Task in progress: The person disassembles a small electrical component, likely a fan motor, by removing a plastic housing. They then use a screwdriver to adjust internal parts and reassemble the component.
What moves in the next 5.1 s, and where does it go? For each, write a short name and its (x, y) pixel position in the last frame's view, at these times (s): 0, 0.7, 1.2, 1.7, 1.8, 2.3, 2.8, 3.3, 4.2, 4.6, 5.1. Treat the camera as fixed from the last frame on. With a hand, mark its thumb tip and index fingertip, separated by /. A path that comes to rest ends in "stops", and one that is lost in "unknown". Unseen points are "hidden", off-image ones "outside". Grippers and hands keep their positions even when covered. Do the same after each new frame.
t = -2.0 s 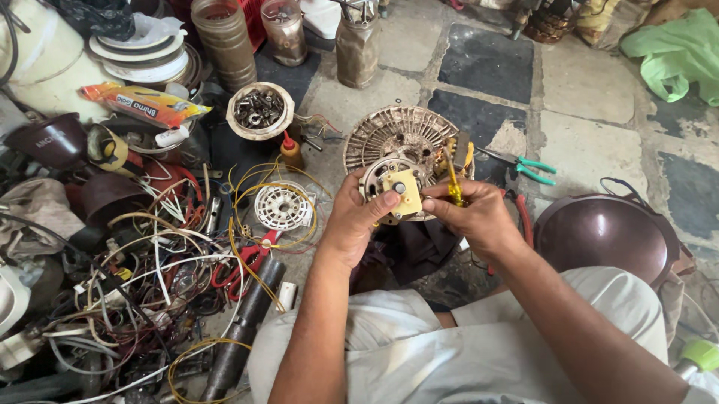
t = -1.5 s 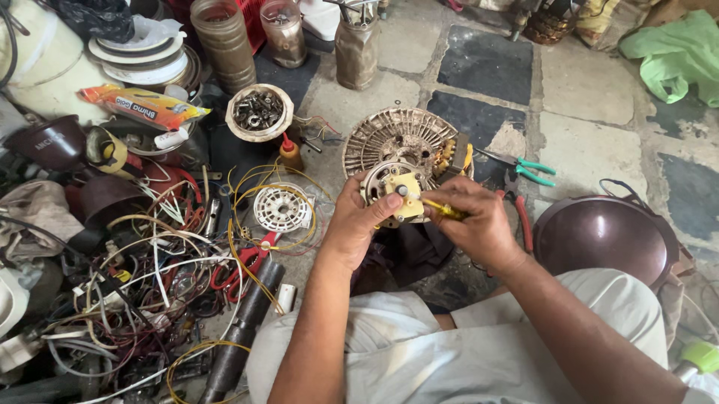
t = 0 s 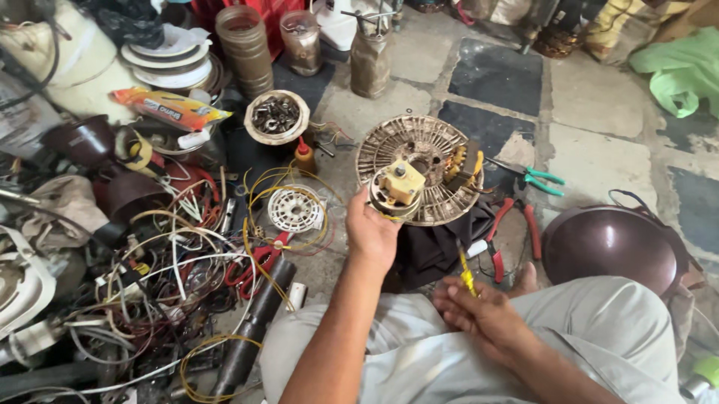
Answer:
small fan motor with cream plastic gearbox: (398, 189) (415, 191) (387, 181) (318, 176) (322, 174) (379, 175) (392, 173) (310, 165) (350, 175) (376, 173) (412, 192)
yellow-handled screwdriver: (466, 273) (418, 225) hidden hidden hidden hidden hidden hidden hidden hidden (626, 293)
purple plaid cloth: (372, 274) (372, 274) (372, 274) (372, 274) (372, 274) (372, 274) (372, 274) (366, 271) (428, 311) (549, 347) (544, 358)
left hand: (363, 188)/(382, 174) (374, 199)/(392, 181) (349, 189)/(371, 168) (278, 192)/(295, 168) (282, 192)/(299, 169) (344, 191)/(355, 179) (355, 193)/(364, 192) (283, 187)/(289, 168) (317, 188)/(322, 173) (341, 184)/(349, 171) (375, 197)/(382, 187)
right hand: (456, 289)/(447, 283) (416, 228)/(419, 211) (491, 231)/(488, 231) (401, 287)/(398, 277) (396, 287)/(395, 278) (417, 236)/(421, 226) (390, 202)/(388, 189) (379, 277)/(380, 259) (464, 329)/(459, 310) (613, 393)/(609, 378) (635, 303)/(640, 296)

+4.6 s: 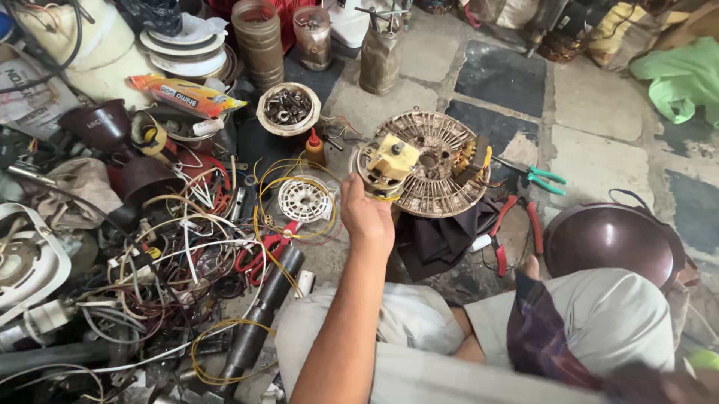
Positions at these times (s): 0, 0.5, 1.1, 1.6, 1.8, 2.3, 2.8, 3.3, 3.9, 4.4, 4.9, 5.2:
small fan motor with cream plastic gearbox: (388, 165) (421, 185) stops
yellow-handled screwdriver: hidden (624, 287) (470, 200) (459, 193) (459, 192) (460, 190) (455, 188) (449, 185) stops
left hand: (354, 174)/(362, 163) (385, 188)/(392, 179) (389, 192)/(399, 181) stops
right hand: (608, 386)/(605, 372) (632, 297)/(636, 291) (470, 209)/(482, 179) (459, 200)/(470, 169) (458, 199)/(470, 166) (458, 195)/(473, 159) (456, 196)/(461, 150) (450, 184)/(455, 138) (457, 196)/(439, 174) (448, 188)/(437, 152) (447, 197)/(444, 178) (440, 189)/(437, 156)

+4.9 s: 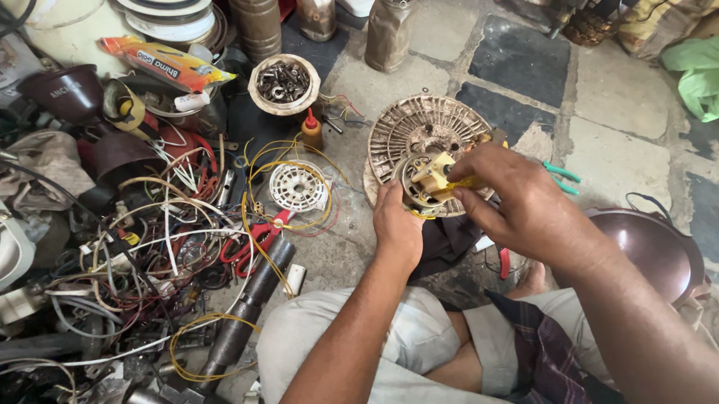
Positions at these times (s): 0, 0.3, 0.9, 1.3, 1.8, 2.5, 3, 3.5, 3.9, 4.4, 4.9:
small fan motor with cream plastic gearbox: (429, 180) (432, 180) (433, 179) (427, 179) (430, 180) (427, 182) (423, 179) (429, 176) (433, 181) (432, 192) (436, 193)
yellow-handled screwdriver: (460, 183) (464, 182) (472, 187) (460, 187) (455, 191) (455, 189) (452, 204) (456, 214) (459, 227) (473, 212) (474, 207)
left hand: (393, 183)/(404, 174) (393, 182)/(406, 173) (394, 182)/(404, 173) (392, 183)/(402, 175) (393, 185)/(401, 174) (389, 184)/(398, 176) (384, 179)/(395, 179) (397, 168)/(405, 179) (403, 171)/(408, 184) (401, 173)/(407, 190) (403, 173)/(408, 191)
right hand: (460, 199)/(459, 178) (454, 190)/(454, 152) (461, 188)/(464, 161) (453, 193)/(460, 174) (454, 190)/(459, 172) (456, 199)/(456, 171) (462, 215)/(462, 201) (464, 229)/(467, 214) (473, 231)/(464, 238) (479, 224)/(471, 196) (482, 226)/(475, 198)

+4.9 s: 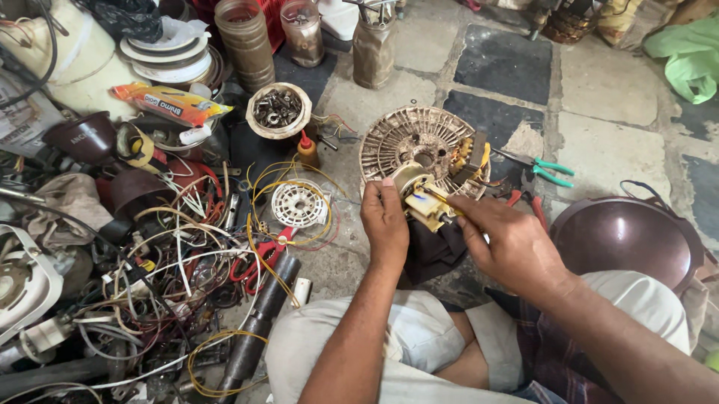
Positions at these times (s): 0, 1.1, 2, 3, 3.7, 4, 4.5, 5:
small fan motor with cream plastic gearbox: (421, 196) (426, 202) (432, 208) (432, 200) (438, 203) stops
yellow-handled screwdriver: (453, 206) (451, 208) (480, 197) (480, 207) (474, 204) (467, 206) (475, 211) (474, 216)
left hand: (387, 180)/(394, 197) (408, 183)/(399, 202) (391, 188)/(398, 182) (414, 185)/(423, 188) (427, 192)/(431, 191) (426, 194)/(428, 193) (430, 196)/(433, 195) (427, 198)/(431, 199)
right hand: (463, 224)/(453, 198) (464, 225)/(455, 209) (448, 211)/(460, 200) (478, 215)/(471, 195) (476, 217)/(483, 202) (476, 218)/(482, 210) (481, 220)/(482, 220) (485, 220)/(489, 218)

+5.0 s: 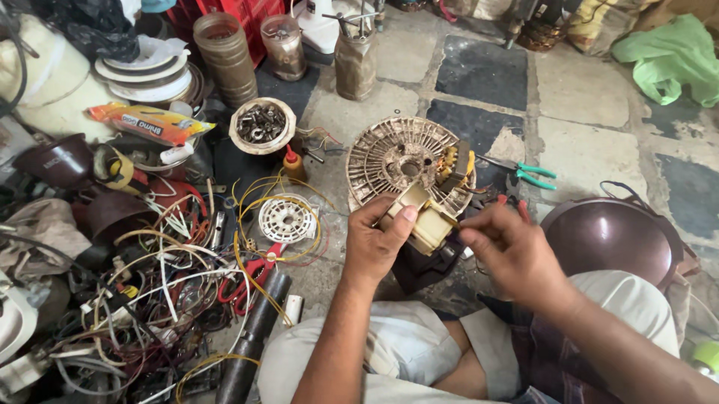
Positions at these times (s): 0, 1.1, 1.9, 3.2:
small fan motor with cream plastic gearbox: (422, 217) (409, 215) (417, 222) (372, 203)
yellow-handled screwdriver: (458, 226) (460, 238) (470, 243) hidden
left hand: (410, 211)/(415, 211) (401, 208)/(406, 207) (406, 214)/(412, 214) (327, 189)/(355, 181)
right hand: (469, 230)/(473, 227) (458, 222)/(459, 228) (472, 223)/(481, 241) (443, 277)/(439, 266)

